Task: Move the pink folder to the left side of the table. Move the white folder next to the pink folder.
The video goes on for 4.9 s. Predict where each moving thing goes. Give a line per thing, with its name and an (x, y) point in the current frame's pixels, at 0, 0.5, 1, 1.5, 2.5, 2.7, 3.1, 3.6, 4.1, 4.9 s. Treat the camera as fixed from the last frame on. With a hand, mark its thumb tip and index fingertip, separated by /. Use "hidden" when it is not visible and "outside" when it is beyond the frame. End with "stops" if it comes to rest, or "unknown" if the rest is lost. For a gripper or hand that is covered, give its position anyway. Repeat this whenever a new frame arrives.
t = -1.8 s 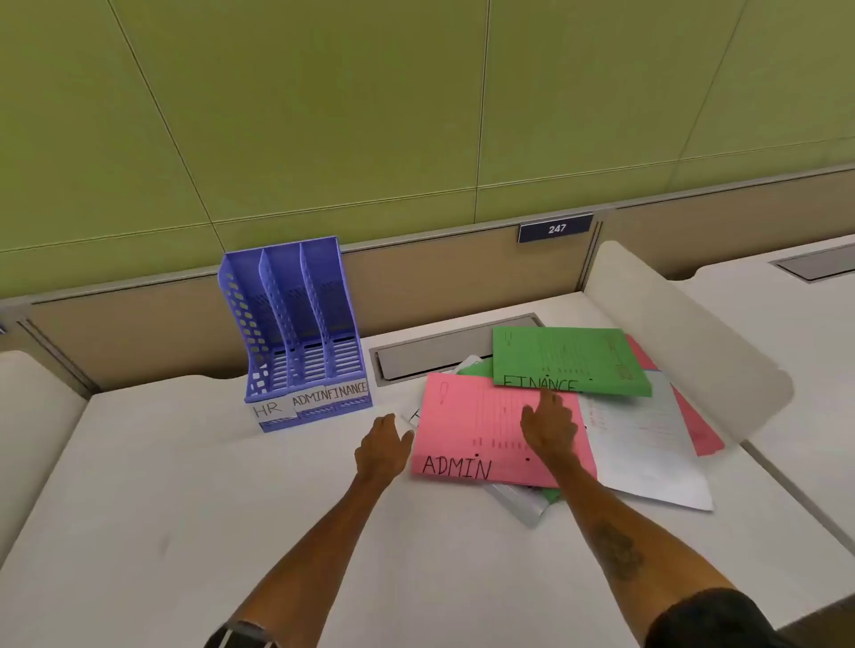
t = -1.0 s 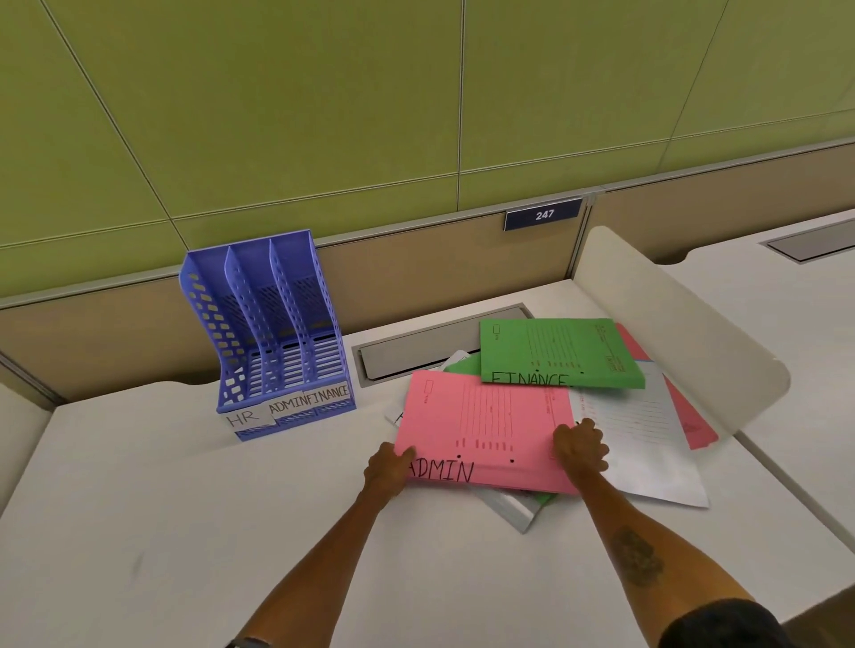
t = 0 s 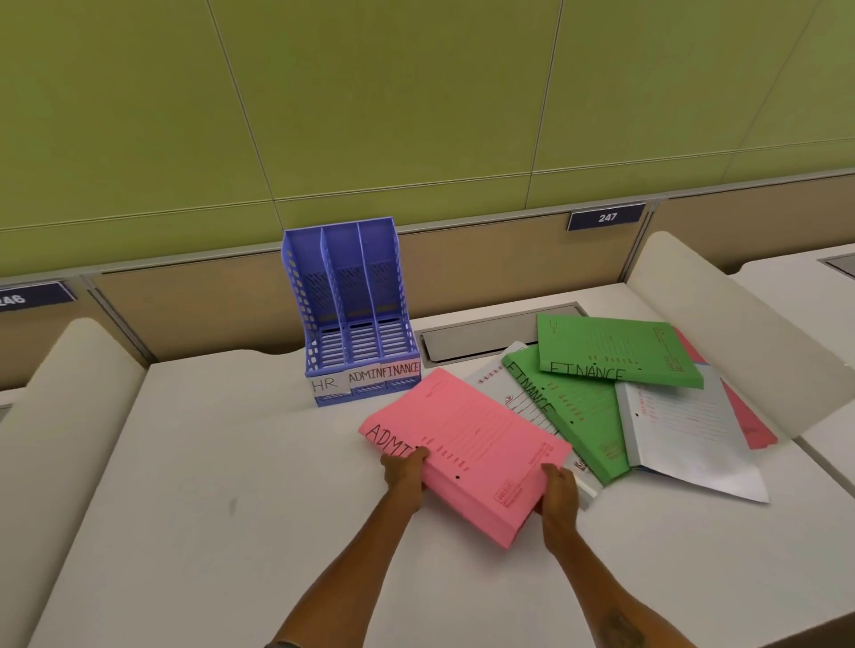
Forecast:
pink ADMIN folder: (468, 452) (419, 495) (341, 506) (322, 508) stops
left hand: (432, 456)/(406, 451) (358, 482)/(355, 459) (280, 490)/(280, 486) (258, 486)/(264, 492) (300, 466)/(293, 441) (348, 459)/(339, 432) (424, 464)/(413, 435) (473, 473)/(461, 450) (500, 473)/(484, 453) (510, 429)/(488, 420)
right hand: (542, 470)/(539, 471) (456, 449)/(454, 446) (388, 487)/(396, 471) (366, 494)/(380, 475) (398, 479)/(408, 464) (438, 473)/(447, 455) (528, 469)/(543, 451) (596, 480)/(616, 491) (593, 474)/(596, 482) (556, 469)/(536, 490)

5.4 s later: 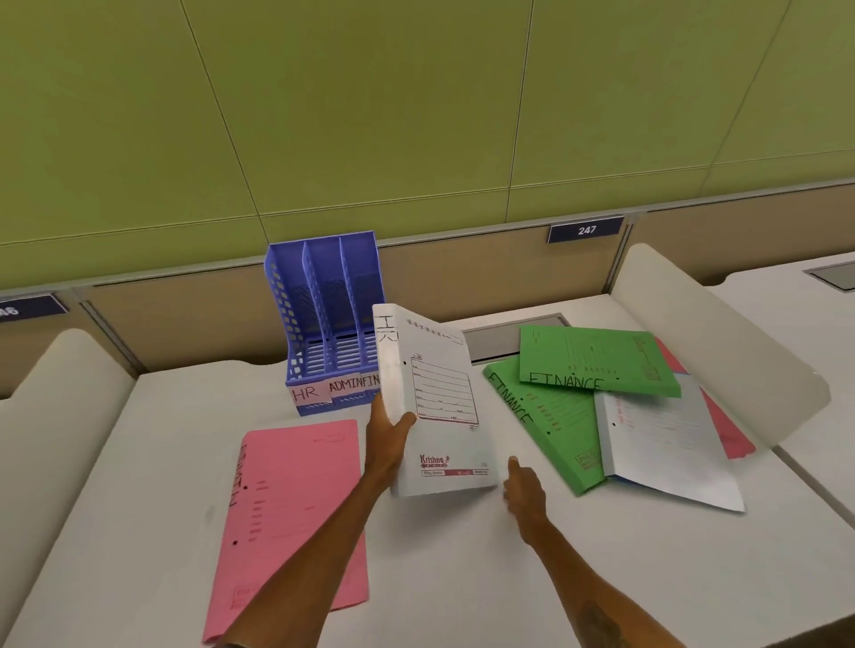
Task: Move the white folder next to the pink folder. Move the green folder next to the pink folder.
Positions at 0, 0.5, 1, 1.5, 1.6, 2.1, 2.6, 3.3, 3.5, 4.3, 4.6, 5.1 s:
white HR folder with red printed box: (434, 401) (368, 417) (266, 456) (174, 519) (157, 531) (158, 545) (163, 545) (147, 536) stops
left hand: (414, 412)/(391, 390) (316, 441)/(312, 418) (176, 467)/(176, 463) (64, 524)/(81, 533) (48, 539)/(63, 547) (51, 547)/(56, 557) (57, 544)/(51, 550) (148, 492)/(134, 476) (218, 469)/(199, 445) (381, 450)/(365, 430) (419, 467)/(409, 445) (448, 479)/(439, 454)
right hand: (515, 459)/(504, 478) (420, 418)/(426, 405) (301, 448)/(315, 430) (205, 501)/(207, 487) (193, 513)/(190, 507) (213, 503)/(227, 483) (206, 524)/(227, 487) (228, 501)/(249, 466) (264, 481)/(286, 446) (439, 448)/(456, 429) (503, 456)/(518, 443) (563, 471)/(580, 463)

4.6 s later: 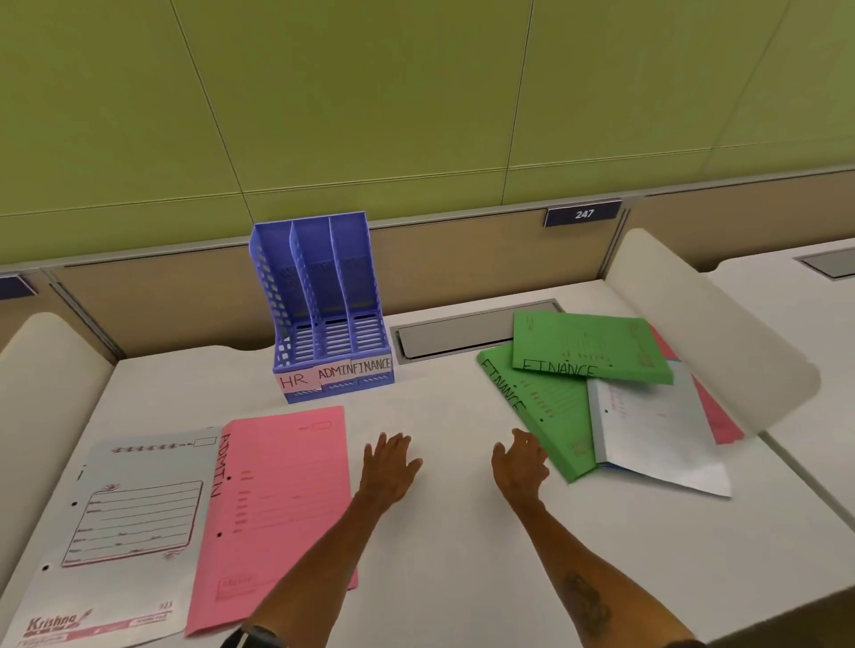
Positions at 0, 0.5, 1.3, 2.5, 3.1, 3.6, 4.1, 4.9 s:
green FINANCE folder: (588, 346) (588, 346) (588, 346) (560, 345) (488, 362) (413, 379) (438, 463) (416, 475)
left hand: (417, 456)/(406, 434) (447, 469)/(437, 443) (477, 455)/(466, 411) (482, 439)/(462, 404) unknown
right hand: (503, 446)/(518, 433) (563, 461)/(579, 453) (579, 397)/(578, 398) (544, 340)/(542, 345) unknown

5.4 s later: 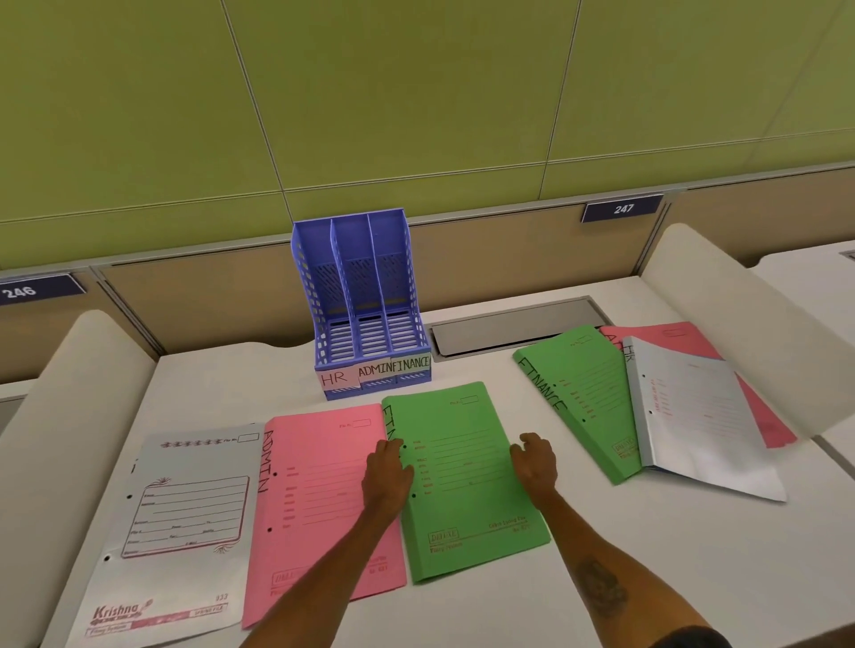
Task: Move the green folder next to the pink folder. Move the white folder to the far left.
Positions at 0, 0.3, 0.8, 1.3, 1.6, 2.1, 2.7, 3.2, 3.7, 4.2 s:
plain white HR folder: (699, 415) (699, 415) (699, 415) (708, 415) (695, 411) (564, 374) (408, 399) (344, 435) (252, 473) (183, 523)
left hand: (409, 466)/(403, 443) (442, 463)/(439, 441) (496, 474)/(494, 455) (500, 479)/(497, 460) (496, 483)/(494, 463) (481, 430)/(466, 419) (387, 425)/(369, 419) (297, 454)/(285, 445) (183, 484)/(158, 479) (99, 521)/(79, 515)
right hand: (517, 446)/(525, 436) (574, 450)/(577, 448) (690, 488)/(679, 484) (697, 466)/(686, 460) (661, 452)/(670, 441) (565, 457)/(573, 439) (443, 495)/(442, 467) (402, 427)/(403, 414) (308, 474)/(309, 449) (252, 514)/(248, 530)

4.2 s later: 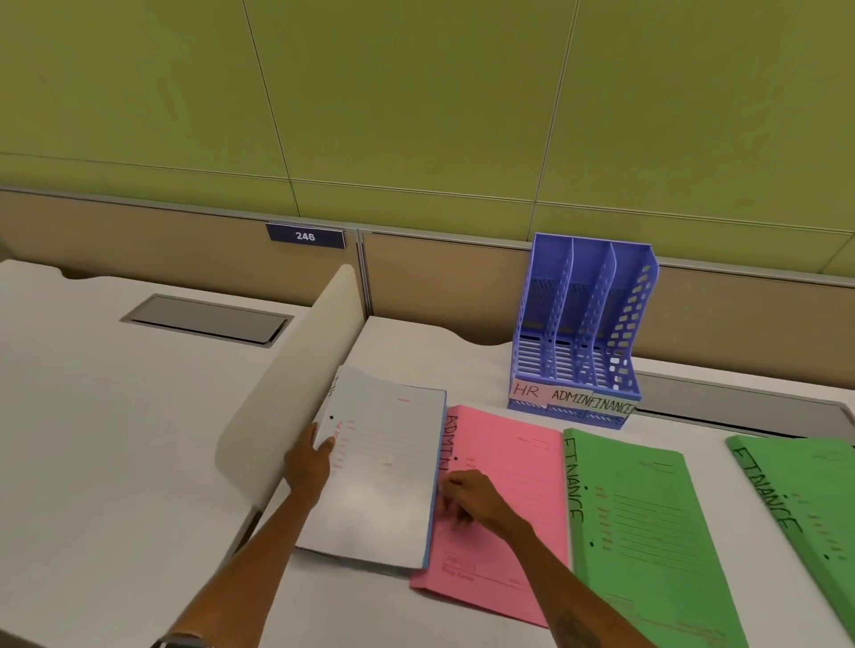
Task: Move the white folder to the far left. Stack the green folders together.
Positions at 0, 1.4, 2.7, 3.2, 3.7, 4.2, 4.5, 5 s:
green FINANCE folder: (812, 508) (812, 508) (812, 508) (812, 508) (831, 534) (806, 523) (737, 528) (655, 539)
left hand: (332, 438)/(316, 426) (364, 445)/(350, 425) (624, 520)/(600, 480) (681, 552)/(664, 512) (675, 542)/(667, 510) (673, 541)/(668, 508) (688, 517)/(662, 497) (637, 527)/(618, 495)
right hand: (446, 489)/(438, 501) (463, 484)/(455, 471) (758, 566)/(765, 550) outside outside outside (819, 637)/(825, 616) (774, 627)/(768, 610)

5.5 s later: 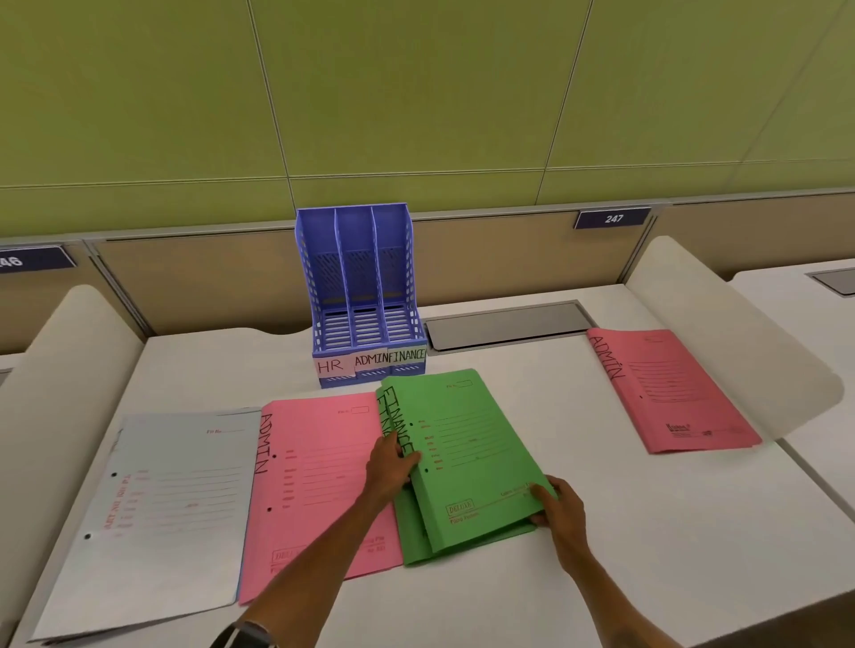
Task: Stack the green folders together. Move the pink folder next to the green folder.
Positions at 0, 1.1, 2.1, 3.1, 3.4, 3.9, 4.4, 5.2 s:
pink ADMIN folder with printed box: (672, 387) (672, 387) (672, 387) (675, 386) (671, 386) (626, 373) (516, 370) (425, 413)
left hand: (420, 455)/(410, 441) (414, 452)/(402, 443) (503, 442)/(502, 424) (510, 432)/(511, 419) (509, 428)/(509, 416) (512, 418)/(506, 405) (489, 375)/(474, 374) (383, 411)/(374, 395)
right hand: (535, 488)/(536, 482) (540, 492)/(537, 487) (669, 460)/(660, 460) (692, 430)/(684, 441) (671, 420)/(671, 414) (616, 426)/(623, 407) (537, 450)/(538, 427) (504, 408)/(489, 408)

